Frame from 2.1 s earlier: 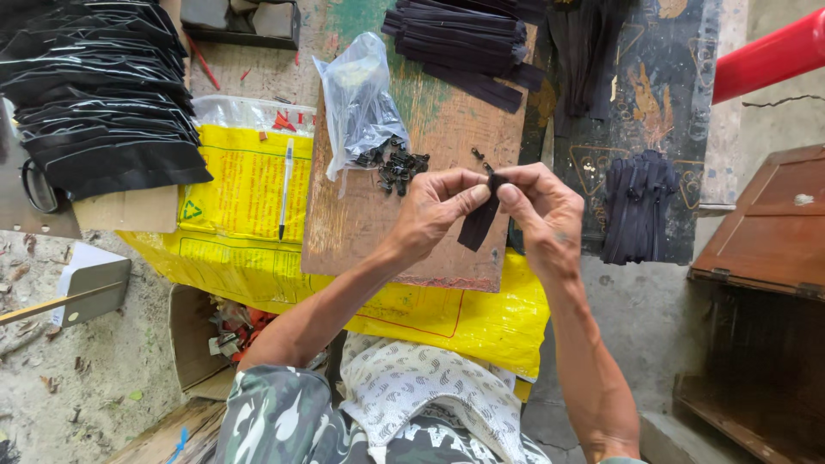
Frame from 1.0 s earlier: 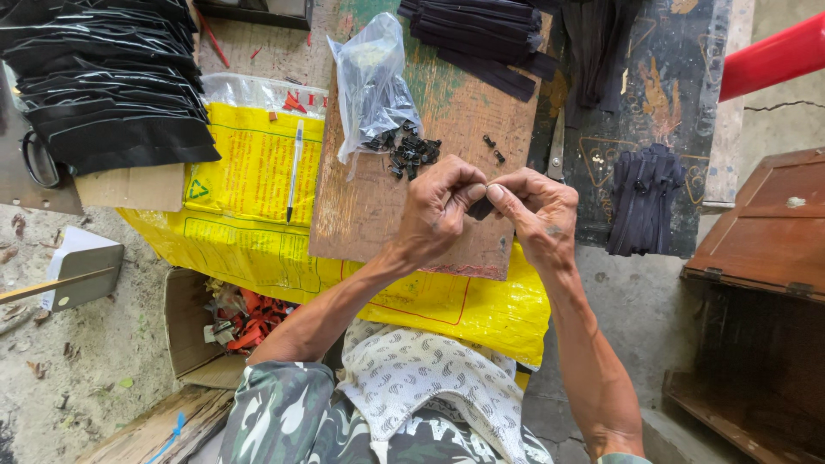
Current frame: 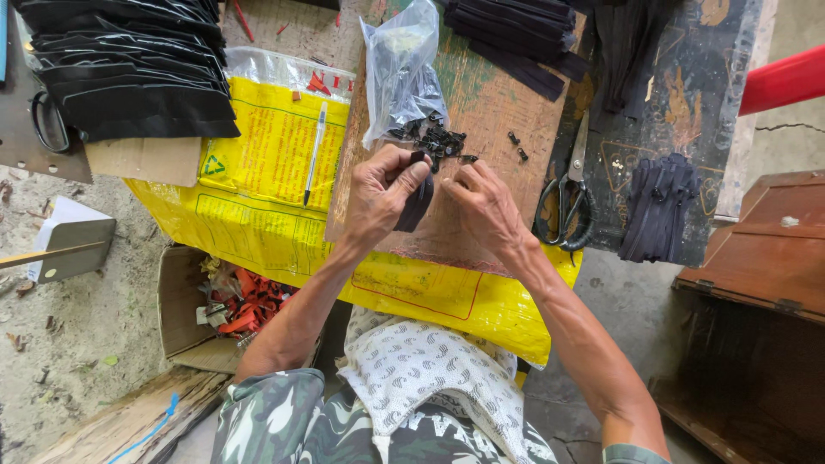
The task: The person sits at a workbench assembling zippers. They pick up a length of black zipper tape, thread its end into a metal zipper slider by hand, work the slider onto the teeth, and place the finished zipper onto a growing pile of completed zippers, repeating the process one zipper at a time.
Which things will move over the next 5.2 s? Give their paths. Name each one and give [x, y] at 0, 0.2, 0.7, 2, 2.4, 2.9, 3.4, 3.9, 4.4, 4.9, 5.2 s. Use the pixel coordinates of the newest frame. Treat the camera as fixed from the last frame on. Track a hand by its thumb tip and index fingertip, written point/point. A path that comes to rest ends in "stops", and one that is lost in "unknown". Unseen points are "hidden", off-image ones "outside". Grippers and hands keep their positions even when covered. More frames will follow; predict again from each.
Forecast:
black zipper tape: [416, 200] [422, 199] [477, 191] [557, 181] [569, 164] [572, 166] [580, 162] [566, 164] stops
left hand: [425, 168]/[426, 166] [427, 162]/[433, 159] [488, 161]/[493, 162] [567, 154]/[568, 155] [568, 141]/[563, 149] [571, 154]/[564, 158] [579, 151]/[575, 154] [577, 146]/[579, 146] stops
right hand: [464, 199]/[446, 184] [455, 184]/[455, 180] [587, 154]/[582, 141] [583, 151]/[585, 134] [586, 153]/[593, 127] [586, 162]/[594, 130] [586, 163]/[587, 142] [586, 156]/[591, 136] stops

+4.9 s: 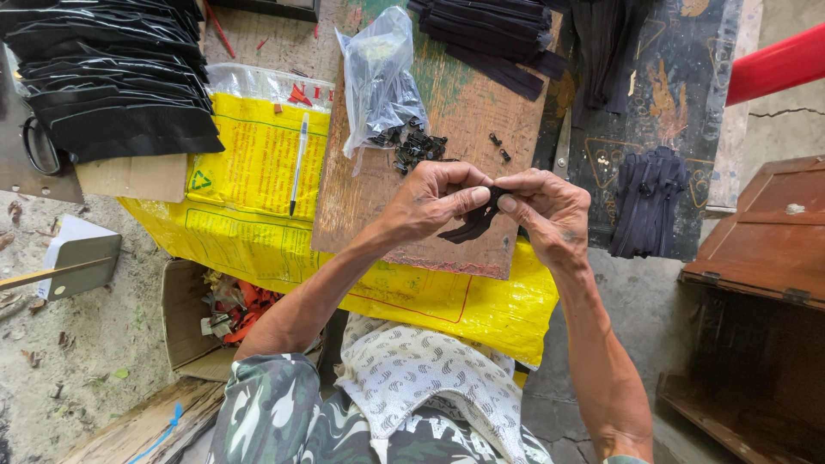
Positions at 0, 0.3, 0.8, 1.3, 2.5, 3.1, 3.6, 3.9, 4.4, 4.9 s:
black zipper tape: [476, 222] [480, 222] [487, 211] [484, 205] [479, 195] [507, 158] [648, 152] [684, 113] hidden hidden
black zipper tape: [496, 71] [496, 71] [496, 71] [496, 71] [496, 71] [496, 71] [496, 71] [496, 71] outside [575, 91]
black metal zipper slider: [495, 195] [496, 196] [500, 186] [501, 181] [495, 172] [514, 167] [623, 130] [681, 111] stops
left hand: [485, 195]/[493, 192] [487, 195]/[491, 196] [494, 178]/[494, 185] [492, 174]/[490, 182] [484, 153]/[483, 165] [496, 125]/[500, 130] [492, 65]/[491, 68] outside outside [590, 64]/[595, 63]
right hand: [500, 204]/[502, 182] [501, 202]/[501, 184] [506, 185]/[508, 175] [507, 177]/[512, 180] [498, 169]/[500, 156] [522, 152]/[522, 149] [664, 116]/[665, 115] [710, 68]/[732, 60] [696, 73]/[735, 39] [642, 68]/[645, 46]

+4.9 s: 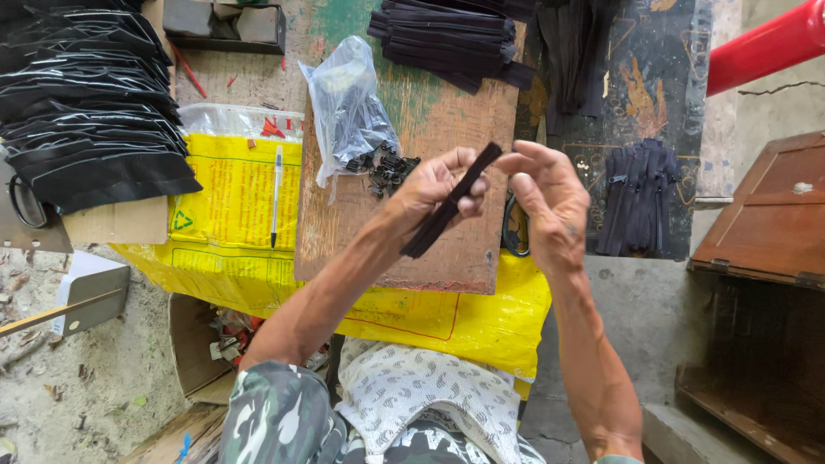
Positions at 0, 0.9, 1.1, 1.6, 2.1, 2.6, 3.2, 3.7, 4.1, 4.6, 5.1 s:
black zipper tape: [452, 201] [279, 343] [243, 371] [267, 381] [262, 330] [294, 272] [275, 236] [232, 223] [250, 223] [289, 249] [305, 267]
black metal zipper slider: [433, 194] [433, 194] [433, 194] [433, 194] hidden hidden hidden [304, 194] [311, 195] [329, 211] [408, 188]
left hand: [462, 174]/[474, 165] [282, 335]/[282, 344] [228, 380]/[241, 360] [252, 385]/[242, 399] [255, 325]/[253, 305] [287, 247]/[281, 248] [272, 224]/[272, 215] [230, 190]/[236, 194] [252, 193]/[259, 192] [293, 216]/[303, 214] [315, 230]/[324, 228]
right hand: [517, 180]/[520, 152] [292, 311]/[297, 298] [258, 338]/[265, 326] [284, 360]/[290, 345] [281, 305]/[284, 295] [305, 247]/[307, 241] [298, 193]/[298, 191] [307, 185]/[299, 179] [307, 193]/[303, 188] [337, 214]/[334, 201] [415, 186]/[408, 183]

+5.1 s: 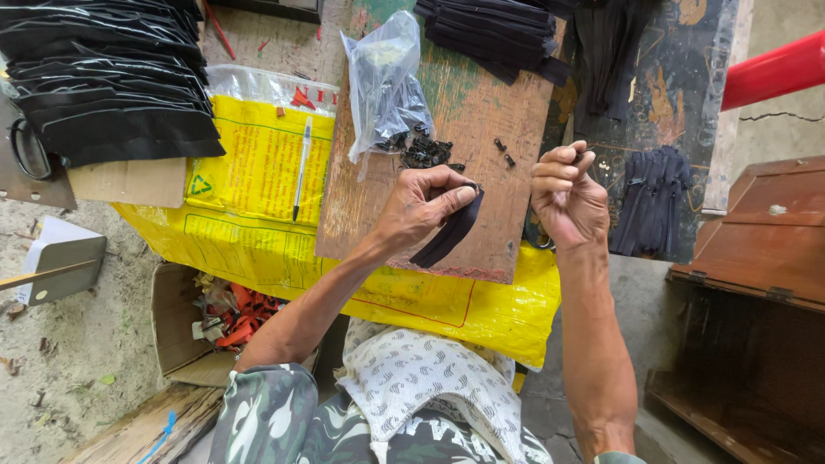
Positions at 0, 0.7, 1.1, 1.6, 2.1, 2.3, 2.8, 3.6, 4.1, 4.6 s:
black zipper tape: [451, 232] [458, 244] [461, 243] [477, 222] [483, 230] [486, 232] [484, 237] [480, 230] [483, 230] [492, 231]
black metal zipper slider: [577, 157] [490, 197] [490, 198] [494, 175] [486, 193] [490, 199] [490, 203] [498, 201] stops
left hand: [471, 193]/[474, 193] [479, 203]/[483, 207] [484, 204]/[487, 207] [482, 186]/[486, 191] [483, 203]/[483, 209] [485, 211]/[485, 212] [486, 217]/[480, 219] [491, 205]/[495, 203] stops
right hand: [586, 156]/[579, 152] [501, 197]/[499, 184] [499, 201]/[498, 192] [512, 185]/[511, 158] [506, 221]/[516, 180] [507, 224]/[515, 182] [501, 224]/[509, 183] [507, 213]/[511, 188] stops

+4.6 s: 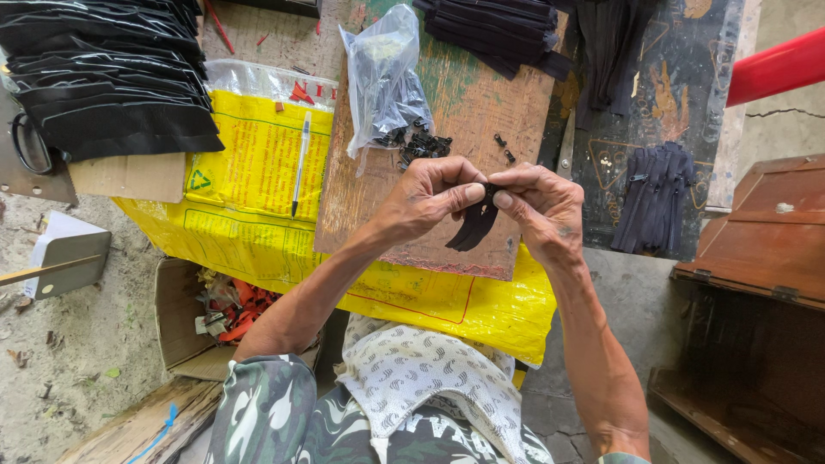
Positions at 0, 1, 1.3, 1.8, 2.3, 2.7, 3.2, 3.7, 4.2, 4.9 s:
black zipper tape: [476, 222] [483, 226] [479, 225] [482, 225] [475, 213] [469, 217] [467, 213] [546, 191] [636, 193] hidden
black metal zipper slider: [491, 192] [498, 198] [496, 200] [495, 196] [488, 190] [483, 193] [472, 193] hidden hidden hidden
stack of black zipper tapes: [490, 28] [490, 28] [490, 28] [490, 28] [490, 28] [490, 28] [490, 28] [490, 28] [490, 28] outside
left hand: [479, 192]/[484, 192] [486, 195]/[491, 199] [490, 196]/[485, 201] [484, 190]/[486, 200] [480, 179]/[480, 186] [479, 176]/[480, 185] [466, 164]/[464, 178] [452, 133]/[454, 135] [436, 129]/[435, 123] outside
right hand: [496, 199]/[498, 179] [500, 203]/[505, 191] [499, 196]/[501, 194] [501, 192]/[509, 191] [509, 185]/[518, 177] [483, 202]/[489, 189] [480, 189]/[482, 187] [552, 171]/[567, 156] [643, 169]/[666, 159] outside

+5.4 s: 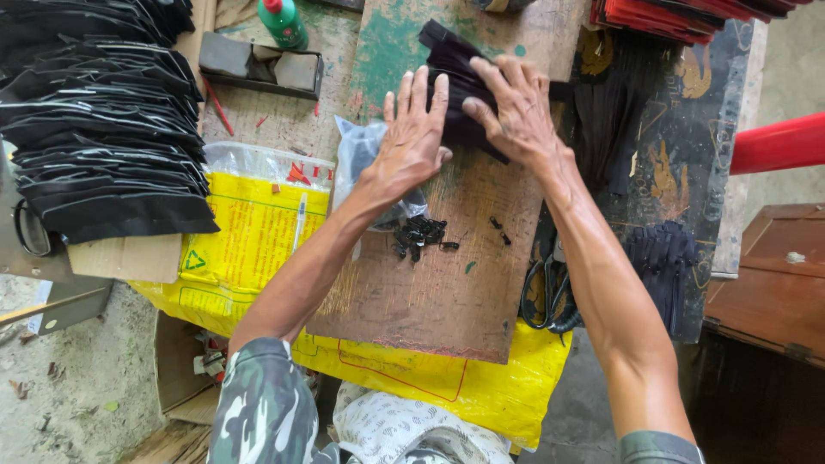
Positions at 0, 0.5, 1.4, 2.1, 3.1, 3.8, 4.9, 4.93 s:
black zipper tape: hidden hidden [497, 256] [509, 331] outside outside outside outside
stack of black zipper tapes: [470, 93] [478, 157] [498, 185] [479, 141] stops
left hand: [458, 152]/[453, 52] [457, 200]/[453, 132] [476, 245]/[491, 215] [504, 324]/[508, 301] outside outside outside outside
right hand: [445, 91]/[458, 38] [457, 152]/[470, 96] [524, 218]/[540, 198] [530, 324]/[548, 306] outside outside [383, 419]/[384, 412] [381, 418]/[382, 412]

